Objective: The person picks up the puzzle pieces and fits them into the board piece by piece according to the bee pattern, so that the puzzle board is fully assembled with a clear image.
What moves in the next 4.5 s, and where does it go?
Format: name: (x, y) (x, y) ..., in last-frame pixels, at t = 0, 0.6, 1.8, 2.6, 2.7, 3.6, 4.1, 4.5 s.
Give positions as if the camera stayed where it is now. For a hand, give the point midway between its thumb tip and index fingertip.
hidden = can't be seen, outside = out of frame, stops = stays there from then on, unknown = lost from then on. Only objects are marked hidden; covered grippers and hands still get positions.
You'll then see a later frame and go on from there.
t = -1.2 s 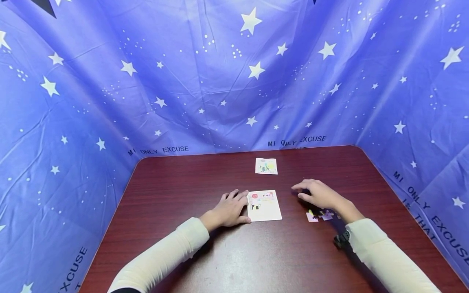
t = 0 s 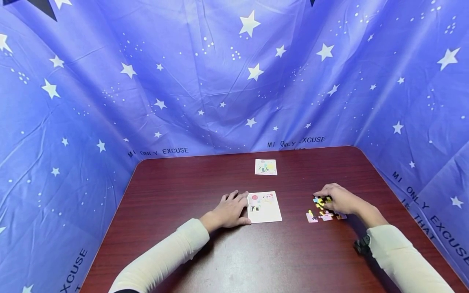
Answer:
blue, yellow and black puzzle piece: (319, 203) (319, 203) (316, 202) (314, 202) (312, 201) (287, 203) (270, 206) (265, 206)
right hand: (323, 201) (323, 202) (321, 202) (319, 201) (318, 201) (291, 202) (273, 205) (269, 205)

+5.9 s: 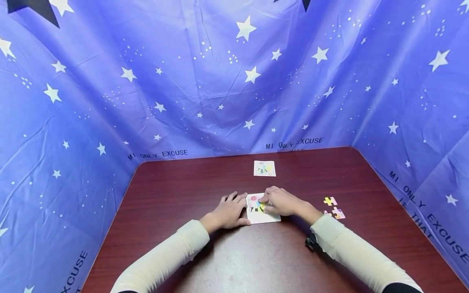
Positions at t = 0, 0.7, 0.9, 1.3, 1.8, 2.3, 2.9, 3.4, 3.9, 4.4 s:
yellow puzzle piece: (330, 201) (330, 201) (330, 201) (330, 201) (330, 201) (330, 201) (328, 201) (326, 200) (322, 198) (311, 198)
right hand: (265, 206) (284, 197) (293, 196) (309, 193) (325, 193) (334, 199) (334, 202) (331, 202) (328, 200) (317, 199)

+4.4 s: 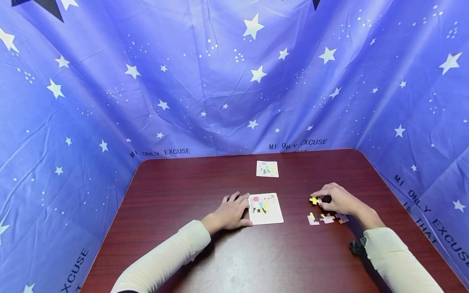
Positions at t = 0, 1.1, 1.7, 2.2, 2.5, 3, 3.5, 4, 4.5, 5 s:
yellow puzzle piece: (315, 200) (288, 204) (277, 207) (273, 208) stops
right hand: (320, 201) (292, 204) (281, 207) (277, 208) (275, 208) (275, 208) (274, 208) (275, 208) (285, 205) (298, 204)

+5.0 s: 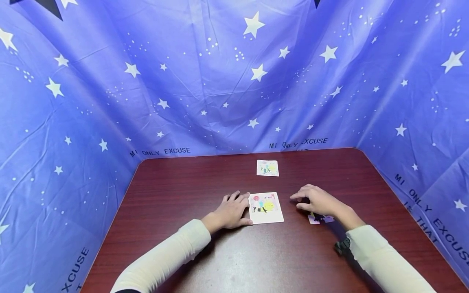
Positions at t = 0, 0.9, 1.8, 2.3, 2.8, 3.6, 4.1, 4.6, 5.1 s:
pink corner puzzle piece with yellow tab: (314, 219) (314, 219) (310, 218) (309, 214) (306, 212) (282, 209) (268, 211) (258, 215) (257, 216)
right hand: (298, 203) (315, 215) (317, 220) (317, 216) (311, 212) (286, 210) (273, 211) (262, 216) (261, 217)

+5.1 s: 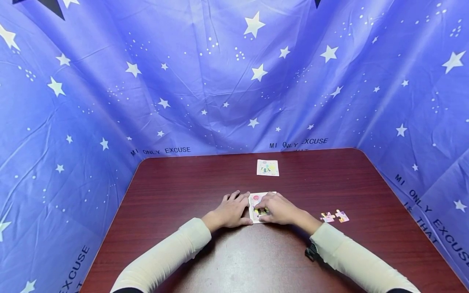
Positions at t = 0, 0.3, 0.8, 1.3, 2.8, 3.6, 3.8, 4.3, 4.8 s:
right hand: (261, 216) (260, 216) (260, 216) (262, 215) (309, 206) (328, 211) (331, 213) (332, 217) (331, 219)

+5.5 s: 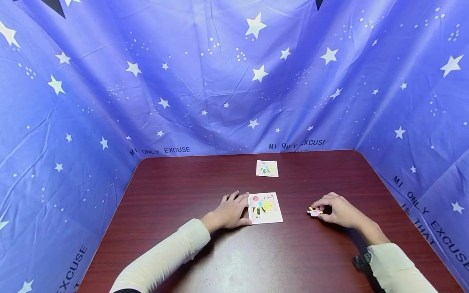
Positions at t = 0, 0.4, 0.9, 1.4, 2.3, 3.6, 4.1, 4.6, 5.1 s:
pink edge puzzle piece with yellow tips: (315, 212) (302, 210) (287, 212) (275, 213) (266, 214) stops
right hand: (320, 214) (307, 211) (291, 213) (279, 215) (269, 215) (267, 218) (267, 217) (267, 217) (271, 215)

